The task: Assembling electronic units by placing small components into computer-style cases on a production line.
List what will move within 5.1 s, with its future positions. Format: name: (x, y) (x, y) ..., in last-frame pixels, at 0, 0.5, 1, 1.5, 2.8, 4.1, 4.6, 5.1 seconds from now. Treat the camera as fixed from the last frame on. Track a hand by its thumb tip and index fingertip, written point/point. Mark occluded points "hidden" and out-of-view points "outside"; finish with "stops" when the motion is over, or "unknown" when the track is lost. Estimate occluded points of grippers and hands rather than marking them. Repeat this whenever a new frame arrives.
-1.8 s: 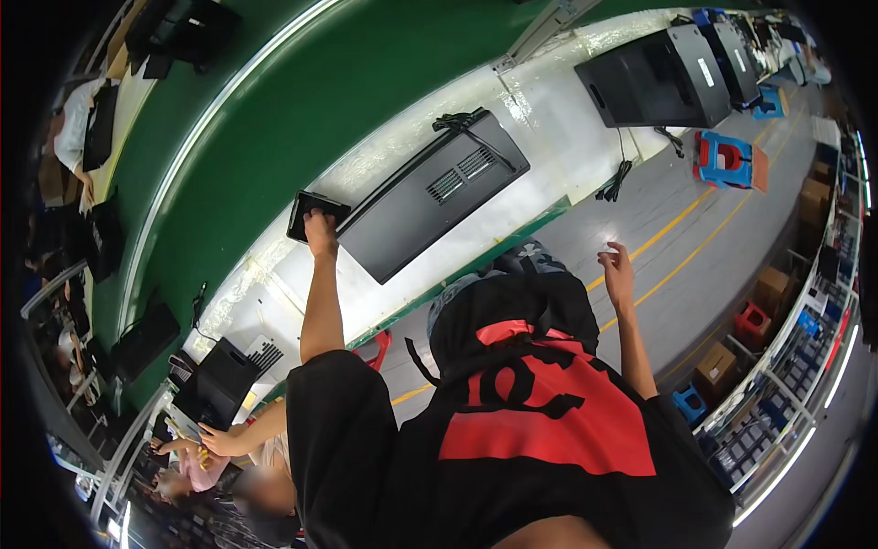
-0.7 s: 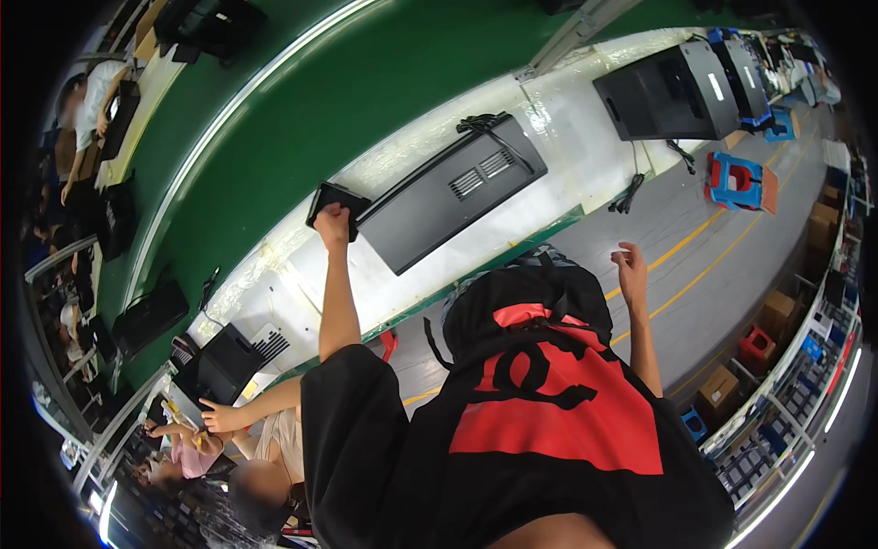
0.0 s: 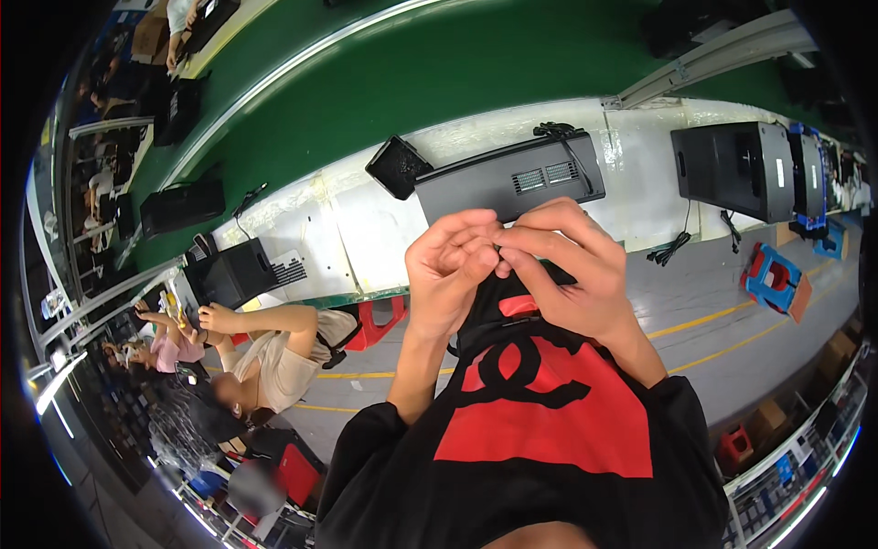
bunch of tiny black components: (495, 247) (554, 243) (565, 241) (575, 243) hidden (543, 246) (554, 264) hidden
left hand: (485, 253)/(487, 217) (542, 245)/(544, 218) (547, 235)/(562, 218) (560, 247)/(568, 226) (517, 243)/(521, 231) (531, 246)/(540, 221) (553, 273)/(548, 239) (555, 252)/(555, 233)
right hand: (520, 246)/(511, 230) (569, 240)/(574, 230) (582, 244)/(587, 228) (584, 249)/(590, 234) (605, 198)/(607, 196) (604, 188)/(613, 180) (572, 276)/(570, 265) (583, 242)/(585, 234)

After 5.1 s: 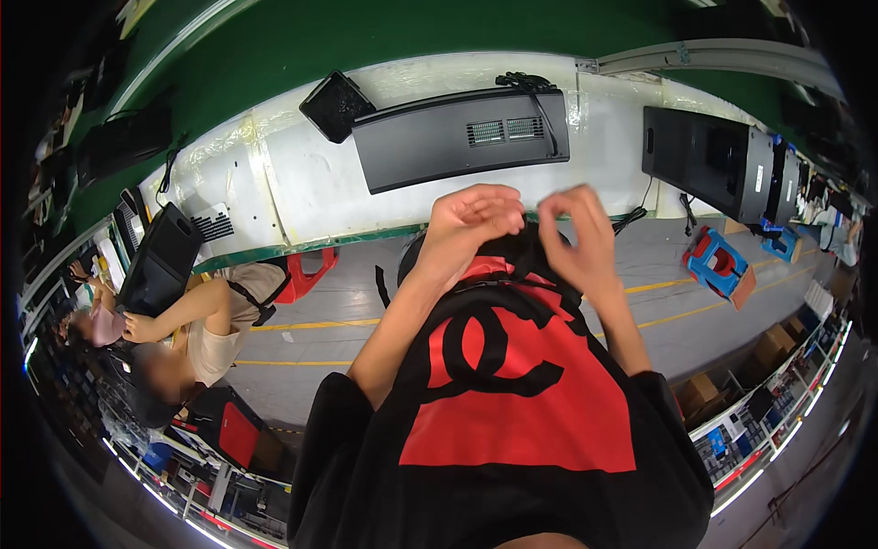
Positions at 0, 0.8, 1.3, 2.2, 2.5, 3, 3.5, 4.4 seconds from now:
left hand: (514, 221)/(516, 198) (458, 195)/(469, 182) (465, 215)/(469, 188) (440, 220)/(450, 198) (426, 206)/(437, 201) (378, 208)/(389, 204) (357, 196)/(369, 192) (365, 184)/(376, 179)
right hand: (547, 211)/(553, 204) (552, 164)/(555, 159) (547, 170)/(549, 165) (468, 229)/(462, 219) (491, 183)/(493, 181) (481, 168)/(482, 167) (487, 158)/(488, 149) (479, 169)/(482, 166)

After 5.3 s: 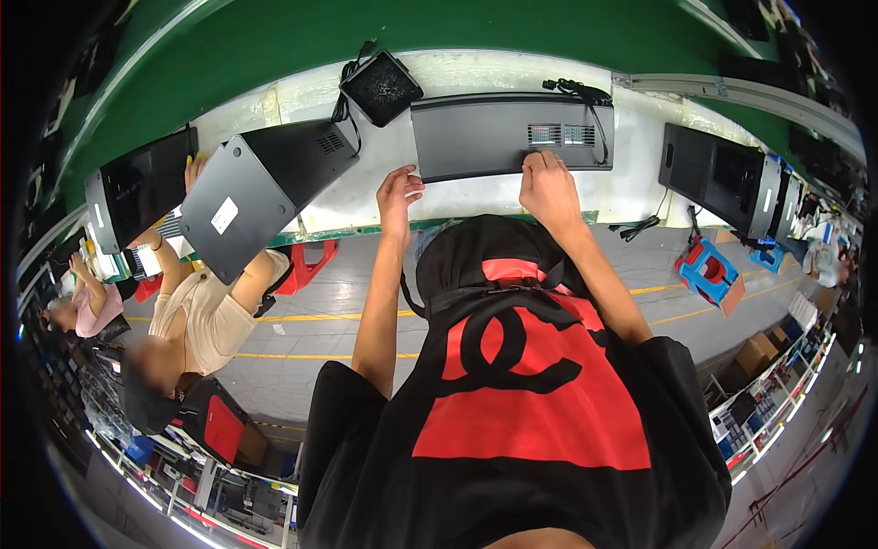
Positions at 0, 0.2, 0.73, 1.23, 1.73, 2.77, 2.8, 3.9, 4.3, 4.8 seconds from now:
black computer-style case with power cord: (512, 136) (512, 136) (512, 136) (512, 136) (507, 133) (545, 138) stops
left hand: (404, 174)/(415, 169) (404, 174)/(415, 169) (403, 177)/(414, 170) (410, 159)/(419, 155) (411, 141)/(416, 134) (391, 98)/(378, 87) (385, 94)/(370, 82) (389, 95)/(383, 88) (390, 90)/(385, 91) (383, 86)/(380, 84)
right hand: (531, 167)/(533, 167) (533, 168)/(534, 166) (536, 166)/(532, 158) (533, 158)/(533, 146) (600, 138)/(585, 130) (638, 173)/(636, 162) (637, 178)/(636, 168) (634, 226)/(636, 219) (633, 230)/(635, 224) (635, 223)/(638, 213)

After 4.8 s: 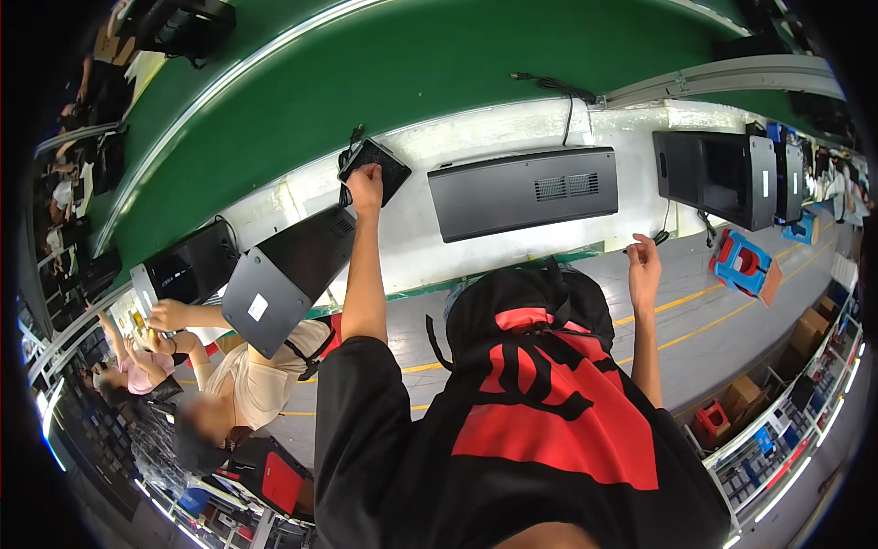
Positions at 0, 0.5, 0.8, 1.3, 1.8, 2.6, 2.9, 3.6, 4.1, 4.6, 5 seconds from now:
bunch of tiny black components: hidden hidden hidden (551, 256) (593, 252) hidden hidden hidden hidden hidden (621, 223)
left hand: (378, 166)/(375, 165) (370, 163)/(368, 170) (360, 175)/(356, 175) (544, 264)/(540, 239) (583, 261)/(587, 241) (600, 254)/(600, 241) (588, 246)/(586, 242) (535, 205)/(530, 203) unknown
right hand: (634, 248)/(635, 237) (618, 223)/(619, 211) (592, 216)/(592, 202) (580, 254)/(579, 235) (608, 253)/(618, 241) (618, 245)/(629, 236) (608, 246)/(615, 240) (613, 162)/(613, 159) (608, 152)/(605, 150) (615, 162)/(615, 158) (625, 224)/(632, 212)

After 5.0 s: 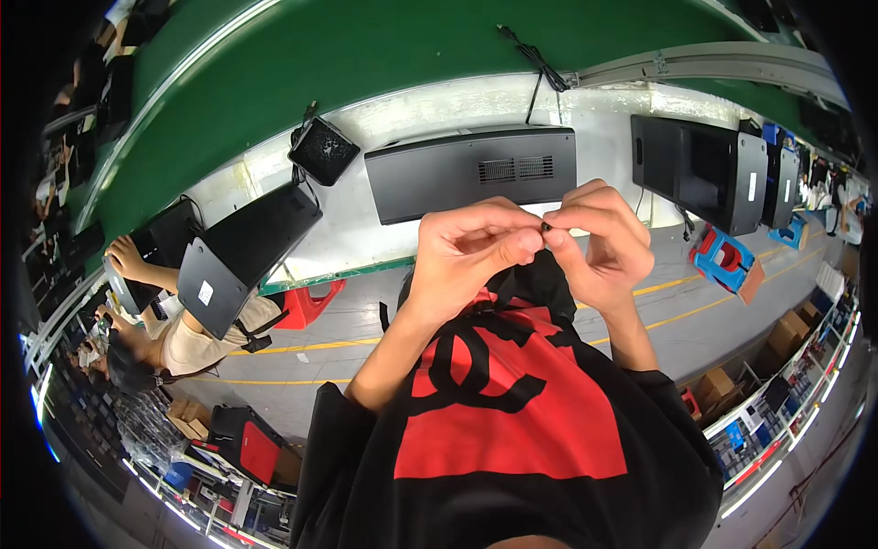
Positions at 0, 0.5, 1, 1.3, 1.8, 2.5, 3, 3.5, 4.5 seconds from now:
left hand: (531, 242)/(541, 222) (534, 235)/(547, 231) (484, 177)/(485, 172) (478, 182)/(479, 176) (476, 180)/(477, 174) (444, 270)/(466, 240) (451, 233)/(459, 213) (458, 216)/(451, 174) (422, 217)/(387, 188)
right hand: (550, 228)/(558, 215) (556, 239)/(557, 222) (581, 163)/(582, 158) (572, 144)/(574, 142) (570, 132)/(563, 121) (504, 282)/(502, 273) (485, 235)/(476, 235) (486, 146)/(486, 143) (565, 109)/(543, 119)

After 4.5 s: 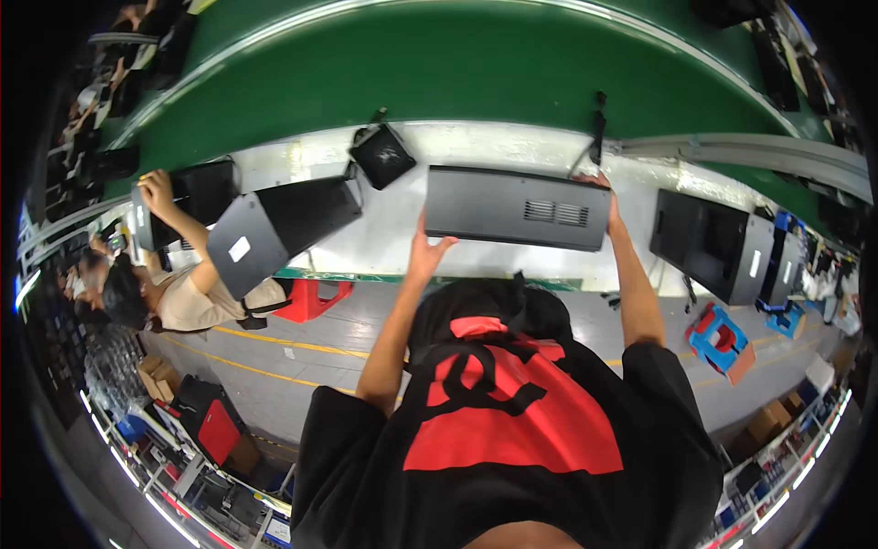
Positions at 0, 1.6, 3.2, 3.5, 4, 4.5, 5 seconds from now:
black computer-style case with power cord: (517, 207) (626, 64) (647, 79) stops
black computer-style case with power cord: (279, 229) (266, 242) (513, 229) (498, 233) (502, 237) (480, 219) (480, 220)
small black square parts tray: (383, 156) (383, 156) (383, 156) (383, 156) (383, 156) (358, 156) (360, 151)
left hand: (459, 239)/(433, 206) (233, 270)/(240, 262) (417, 213)/(420, 213) (414, 234)/(414, 236) (375, 183)/(380, 185) (348, 159)/(342, 157) (373, 166)/(370, 155)
right hand: (603, 171)/(581, 177) (656, 103)/(649, 102) (618, 236)/(609, 243) (598, 210)/(589, 201) (608, 222)/(602, 217) (566, 183)/(569, 184) (598, 265)/(603, 254)

